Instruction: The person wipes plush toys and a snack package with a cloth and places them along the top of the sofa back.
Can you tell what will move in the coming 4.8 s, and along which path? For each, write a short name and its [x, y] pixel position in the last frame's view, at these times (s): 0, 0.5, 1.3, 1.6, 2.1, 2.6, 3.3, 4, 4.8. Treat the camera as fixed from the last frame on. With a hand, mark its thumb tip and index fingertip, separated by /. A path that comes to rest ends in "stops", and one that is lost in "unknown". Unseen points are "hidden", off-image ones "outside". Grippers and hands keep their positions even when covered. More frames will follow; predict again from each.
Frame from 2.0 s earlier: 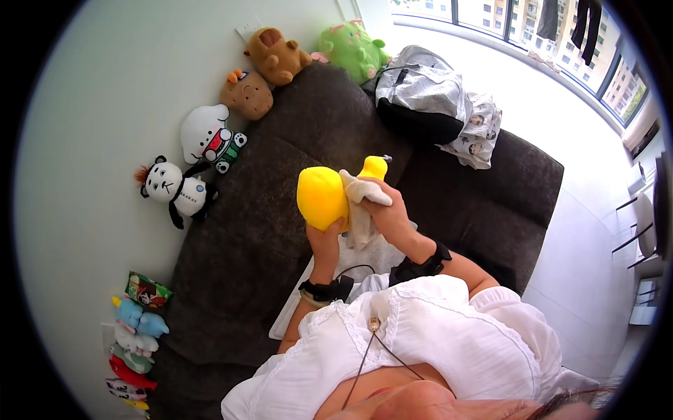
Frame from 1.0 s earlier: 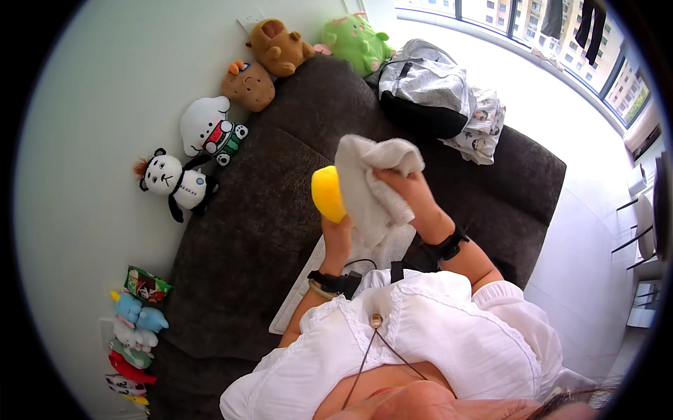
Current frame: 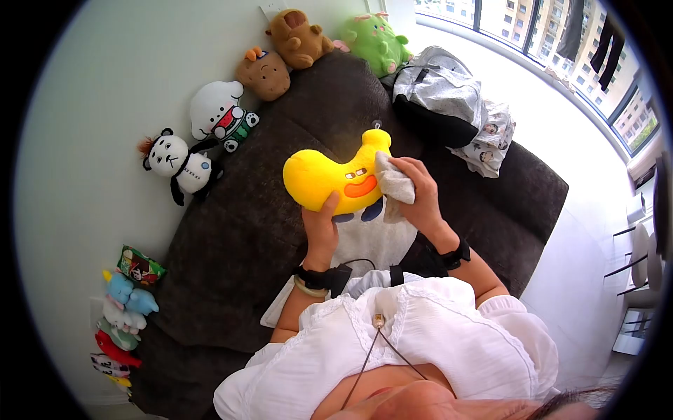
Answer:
yellow banana plush toy: [339, 183] [339, 196] [362, 210] [363, 201] [352, 199] [345, 210] [347, 210] [338, 200] [372, 203]
off-white cleaning cloth: [393, 182] [365, 196] [427, 210] [402, 210] [377, 218] [388, 202] [410, 189] [433, 187] [431, 227]
left hand: [335, 194]/[326, 177] [363, 215]/[345, 187] [326, 220]/[328, 190] [351, 199]/[357, 188] [365, 227]/[354, 200] [346, 231]/[335, 201] [322, 213]/[329, 193] [279, 199]/[306, 179] [315, 196]/[344, 178]
right hand: [387, 193]/[390, 163] [363, 205]/[356, 178] [417, 188]/[411, 174] [390, 211]/[386, 193] [368, 232]/[367, 206] [381, 213]/[379, 182] [408, 197]/[404, 177] [434, 199]/[428, 184] [430, 204]/[414, 203]

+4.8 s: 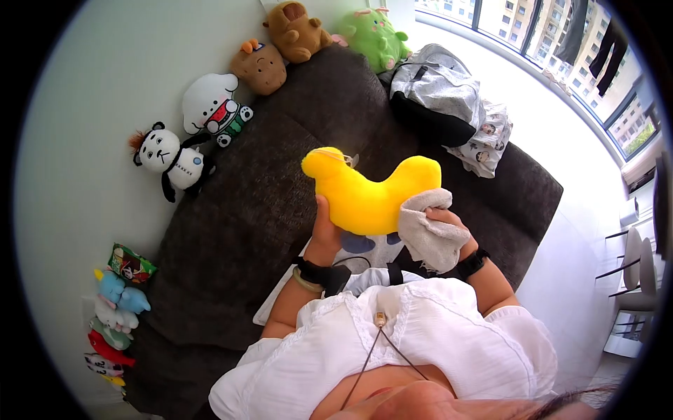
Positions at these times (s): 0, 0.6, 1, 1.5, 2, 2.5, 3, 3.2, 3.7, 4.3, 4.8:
yellow banana plush toy: [370, 204] [404, 187] [423, 178] [424, 175] [423, 174] [418, 174] [389, 184] [369, 186] [355, 186] [324, 173] [348, 192]
off-white cleaning cloth: [430, 229] [448, 222] [459, 218] [457, 218] [457, 218] [454, 221] [438, 226] [423, 225] [407, 178] [427, 188] [400, 194]
left hand: [311, 195]/[341, 176] [159, 287]/[407, 302] [173, 323]/[352, 336] [200, 333]/[249, 407] [208, 341]/[298, 419] [202, 351]/[270, 412] [356, 196]/[353, 174] [359, 203]/[351, 175] [356, 207]/[339, 186] [311, 184]/[314, 171] [311, 189]/[334, 172]

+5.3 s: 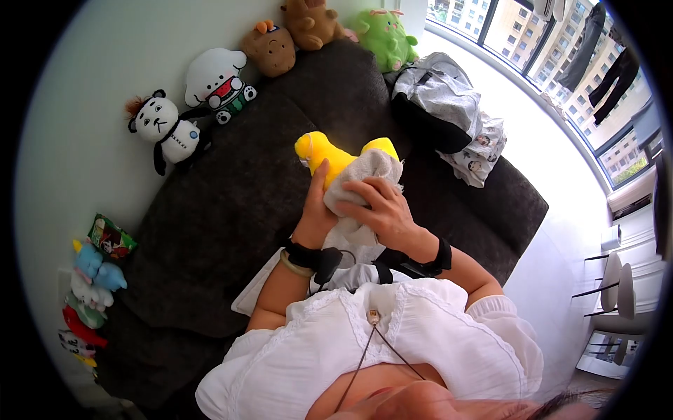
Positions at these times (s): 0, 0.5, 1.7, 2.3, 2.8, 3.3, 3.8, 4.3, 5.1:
yellow banana plush toy: [339, 166] [333, 166] [314, 164] [134, 208] [177, 186] [154, 195] [142, 182] stops
off-white cleaning cloth: [363, 187] [408, 190] [415, 223] [433, 210] [450, 216] [463, 221] [471, 226] [460, 216] [462, 215]
left hand: [320, 161]/[346, 159] [287, 161]/[315, 149] [292, 184]/[290, 168] [156, 197]/[133, 213] [179, 207]/[166, 187] [158, 204]/[144, 186] [144, 180]/[132, 166] [149, 190]/[137, 171] [143, 195]/[122, 187]
right hand: [359, 218]/[341, 206] [397, 207]/[399, 186] [436, 207]/[418, 195] [448, 201]/[439, 194] [466, 207]/[458, 200] [479, 214]/[472, 206] [488, 221]/[483, 210] [477, 206]/[469, 197] [476, 205]/[469, 196]

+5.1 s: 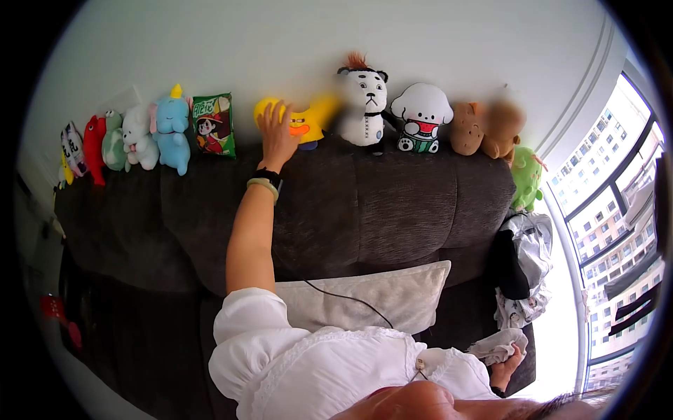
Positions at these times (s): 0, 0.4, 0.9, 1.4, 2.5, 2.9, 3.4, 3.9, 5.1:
off-white cleaning cloth: [497, 345] [498, 347] [497, 335] [503, 291] [533, 314] [478, 331] [514, 306] [494, 304] [474, 331]
green snack package: [213, 126] [213, 120] [248, 150] [460, 264] [484, 280] [478, 261] [479, 290] [480, 286] [477, 262]
left hand: [297, 130]/[289, 104] [237, 141]/[198, 136] [254, 181]/[237, 158] [429, 297]/[447, 268] [467, 293]/[471, 274] [463, 267]/[468, 254] [473, 277]/[472, 270] [471, 308]/[473, 281] [467, 267]/[471, 249]
right hand: [512, 344]/[511, 336] [512, 346]/[513, 338] [513, 335]/[515, 326] [495, 293]/[503, 278] [532, 318]/[545, 306] [476, 342]/[478, 329] [505, 306]/[521, 291] [478, 311]/[498, 293] [476, 335]/[479, 318]

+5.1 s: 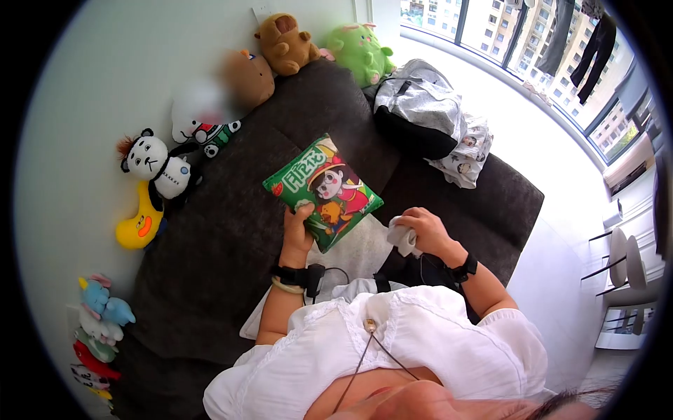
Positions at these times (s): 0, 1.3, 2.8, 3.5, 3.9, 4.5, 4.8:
off-white cleaning cloth: [403, 236] [346, 203] [370, 261] [452, 164] [388, 198] [404, 212] [357, 227]
green snack package: [324, 192] [359, 222] [330, 182] [323, 202] [337, 221] [306, 222] [338, 227]
left hand: [315, 208]/[312, 184] [319, 187]/[334, 181] [296, 191]/[306, 177] [283, 217]/[295, 197] [297, 220]/[317, 203] [289, 209]/[320, 192] [320, 214]/[347, 203]
right hand: [410, 237]/[395, 222] [352, 217]/[339, 193] [383, 264]/[361, 253] [446, 166]/[450, 146] [382, 218]/[376, 171] [397, 227]/[391, 187] [357, 245]/[350, 216]

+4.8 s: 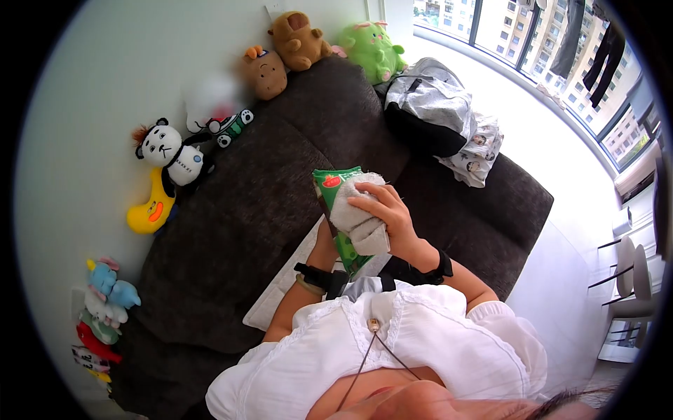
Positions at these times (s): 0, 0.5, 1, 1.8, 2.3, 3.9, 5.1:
off-white cleaning cloth: [359, 213] [365, 214] [349, 211] [379, 226] [346, 241] [393, 226] [408, 236]
green snack package: [343, 216] [341, 217] [338, 230] [313, 199] [321, 189] [330, 206] [124, 251]
left hand: [326, 202]/[353, 194] [330, 230]/[349, 204] [329, 241]/[341, 204] [274, 209]/[301, 191] [294, 197]/[316, 179] [317, 239]/[305, 200] [125, 261]/[119, 259]
right hand: [358, 231]/[351, 202] [364, 226]/[354, 203] [356, 220]/[338, 203] [384, 245]/[368, 235] [353, 264]/[334, 256] [382, 207]/[363, 200] [413, 236]/[405, 218]

